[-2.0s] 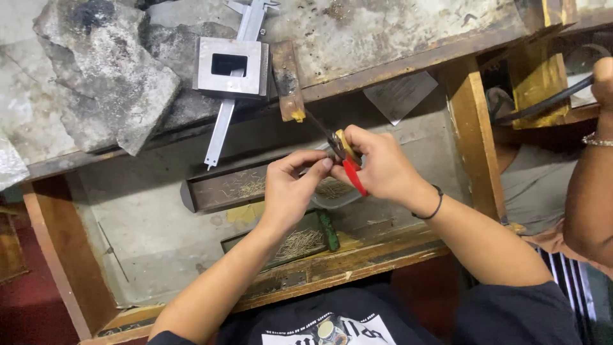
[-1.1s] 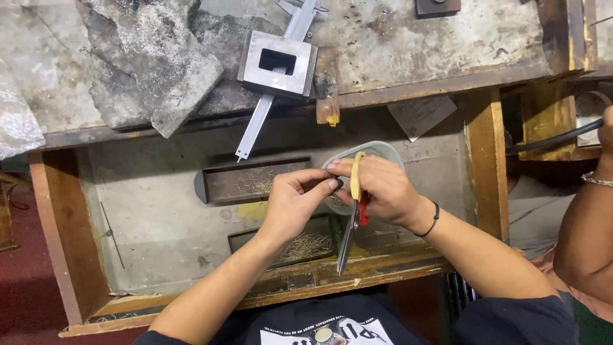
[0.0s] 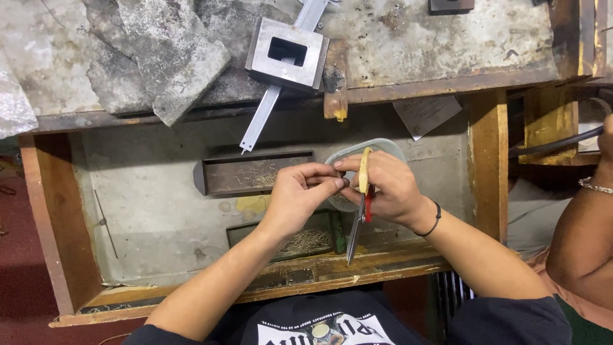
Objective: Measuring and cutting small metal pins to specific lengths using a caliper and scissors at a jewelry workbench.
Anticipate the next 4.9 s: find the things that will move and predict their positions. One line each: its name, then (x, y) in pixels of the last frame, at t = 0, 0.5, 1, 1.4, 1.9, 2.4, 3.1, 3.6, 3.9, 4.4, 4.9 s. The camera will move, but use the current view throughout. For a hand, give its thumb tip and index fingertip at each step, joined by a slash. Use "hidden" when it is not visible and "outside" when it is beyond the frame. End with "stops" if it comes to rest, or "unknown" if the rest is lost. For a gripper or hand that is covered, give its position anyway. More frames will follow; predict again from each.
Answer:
scissors with red and yellow handles: (361, 207) (358, 210) (379, 178) (321, 164) (308, 143) (293, 136) (329, 153) (328, 154) (332, 159) (325, 159) (322, 161)
small bunch of thin metal pins: (343, 177) (341, 177) (335, 179) (293, 190) (270, 175) (255, 164) (245, 157) stops
left hand: (342, 180)/(342, 168) (339, 178)/(340, 171) (334, 182)/(337, 172) (297, 201)/(287, 178) (271, 179)/(272, 179) (253, 172)/(253, 175) (245, 164)/(240, 170) stops
right hand: (335, 187)/(352, 185) (335, 185)/(351, 188) (343, 182)/(364, 173) (298, 194)/(308, 182) (275, 167)/(288, 160) (261, 161)/(276, 152) (301, 169)/(314, 164) (300, 170)/(312, 165) (307, 169)/(315, 157) stops

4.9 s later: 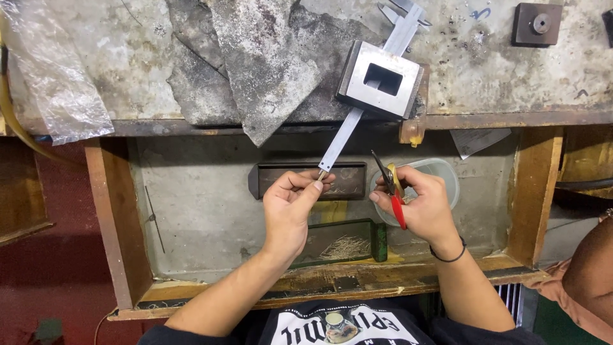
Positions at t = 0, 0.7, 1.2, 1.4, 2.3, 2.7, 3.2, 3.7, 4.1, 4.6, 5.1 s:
scissors with red and yellow handles: (391, 186) (386, 186) (387, 187) (392, 207) (377, 206) (371, 203) (369, 202) (370, 205) (369, 211) (389, 212) (389, 211)
right hand: (373, 194)/(381, 185) (372, 197)/(380, 188) (371, 198)/(380, 190) (378, 222)/(386, 209) (368, 228)/(382, 218) (362, 224)/(379, 216) (359, 220)/(374, 213) (358, 220)/(375, 219) (358, 232)/(367, 225) (376, 233)/(385, 226) (374, 231)/(386, 224)

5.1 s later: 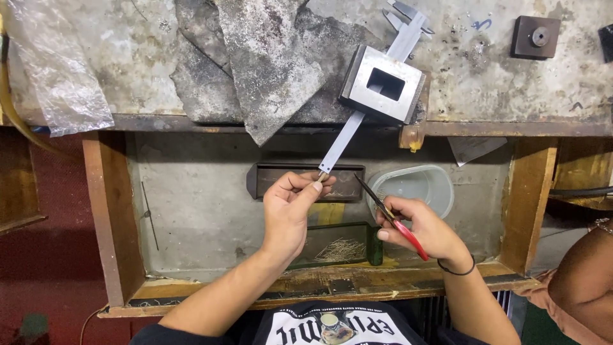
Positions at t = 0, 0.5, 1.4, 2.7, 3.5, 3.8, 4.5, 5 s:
scissors with red and yellow handles: (388, 214) (388, 214) (386, 217) (374, 207) (367, 204) (365, 202) (363, 204) (358, 219)
small bunch of thin metal pins: (321, 178) (322, 177) (321, 177) (321, 178) (320, 178) (321, 178) (319, 179) (317, 194)
left hand: (320, 183)/(316, 187) (323, 184)/(318, 186) (321, 183)/(317, 187) (321, 183)/(316, 187) (320, 184)/(317, 188) (320, 184)/(317, 187) (321, 186)/(317, 188) (316, 199)/(311, 204)
right hand: (373, 233)/(384, 226) (372, 234)/(384, 227) (371, 236)/(381, 227) (366, 230)/(376, 223) (359, 225)/(372, 217) (355, 225)/(371, 218) (354, 223)/(370, 221) (349, 237)/(367, 234)

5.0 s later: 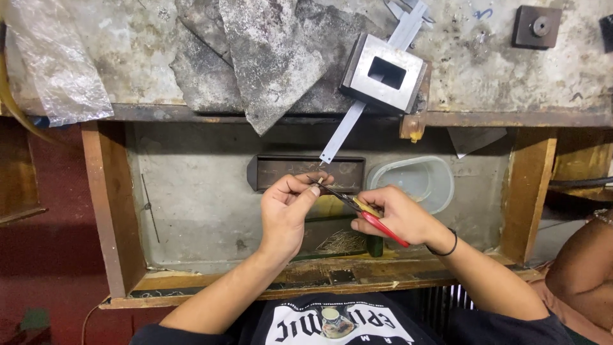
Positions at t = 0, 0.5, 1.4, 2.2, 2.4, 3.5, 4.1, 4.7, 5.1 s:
scissors with red and yellow handles: (359, 208) (354, 215) (355, 220) (468, 169) (470, 167) (471, 168) (466, 165) (466, 160) (468, 157)
small bunch of thin metal pins: (319, 183) (315, 195) (300, 199) hidden hidden hidden hidden hidden hidden
left hand: (318, 188)/(312, 192) (317, 196)/(309, 202) (306, 202)/(303, 200) (345, 248)/(332, 252) (354, 259)/(330, 254) (356, 241)/(344, 240) (381, 184)/(385, 182) (391, 189)/(389, 193) (394, 201)/(394, 187)
right hand: (351, 226)/(369, 223) (351, 230)/(364, 236) (349, 237)/(359, 247) (442, 176)/(455, 180) (445, 171)/(461, 177) (446, 172)/(463, 177) (457, 172)/(471, 173) (455, 167)/(468, 170) (458, 167)/(471, 169)

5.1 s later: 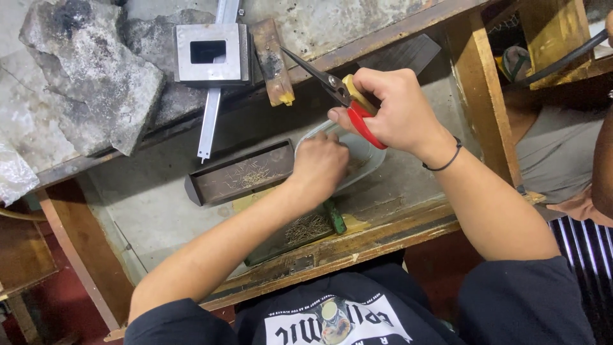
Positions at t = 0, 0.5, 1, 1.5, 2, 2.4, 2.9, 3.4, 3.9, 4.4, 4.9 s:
scissors with red and yellow handles: (344, 96) (342, 95) (345, 91) (347, 89) (353, 108) (339, 118) (347, 105) (347, 104) (331, 117) (328, 117) (335, 130)
small bunch of thin metal pins: hidden hidden hidden (350, 161) (339, 143) (338, 140) (332, 138) (331, 141) (325, 131) (326, 132) (313, 124)
left hand: (343, 169)/(336, 155) (342, 170)/(340, 164) (337, 165)/(340, 156) (346, 166)/(355, 157) (340, 146)/(346, 135) (339, 144)/(341, 126) (331, 141)/(332, 124) (337, 148)/(334, 127) (333, 138)/(327, 113) (325, 131)/(316, 111) (316, 128)/(310, 112)
right hand: (336, 110)/(357, 107) (333, 111)/(356, 107) (338, 105)/(358, 104) (337, 105)/(357, 104) (362, 138)/(371, 119) (352, 142)/(352, 125) (357, 134)/(361, 117) (355, 135)/(360, 116) (336, 145)/(341, 128) (340, 148)/(340, 131) (350, 159)/(351, 140)

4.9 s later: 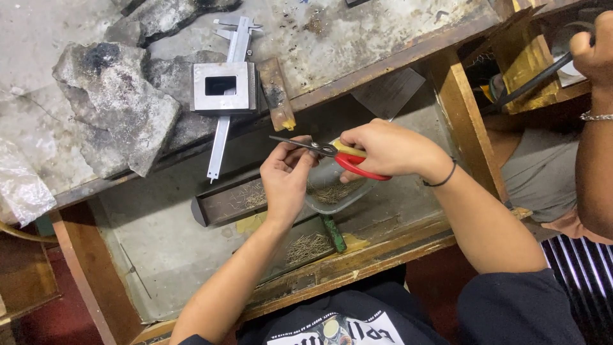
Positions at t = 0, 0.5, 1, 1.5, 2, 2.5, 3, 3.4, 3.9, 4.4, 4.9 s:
scissors with red and yellow handles: (332, 151) (322, 167) (320, 174) (320, 173) (320, 176) (321, 182) (315, 184) (312, 191) (316, 190) (323, 184) (318, 189)
left hand: (315, 150)/(309, 136) (313, 149)/(304, 130) (317, 152)/(309, 131) (318, 158)/(309, 125) (318, 161)/(307, 121) (314, 158)/(302, 119) (309, 158)/(298, 117) (306, 160)/(295, 115) (311, 161)/(299, 118) (312, 159)/(300, 127) (314, 156)/(315, 146)
right hand: (346, 178)/(347, 161) (349, 163)/(331, 149) (349, 163)/(328, 151) (348, 163)/(328, 154) (347, 162)/(325, 153) (337, 164)/(323, 159) (299, 166)/(317, 167) (302, 170)/(315, 171) (298, 168)/(313, 168) stops

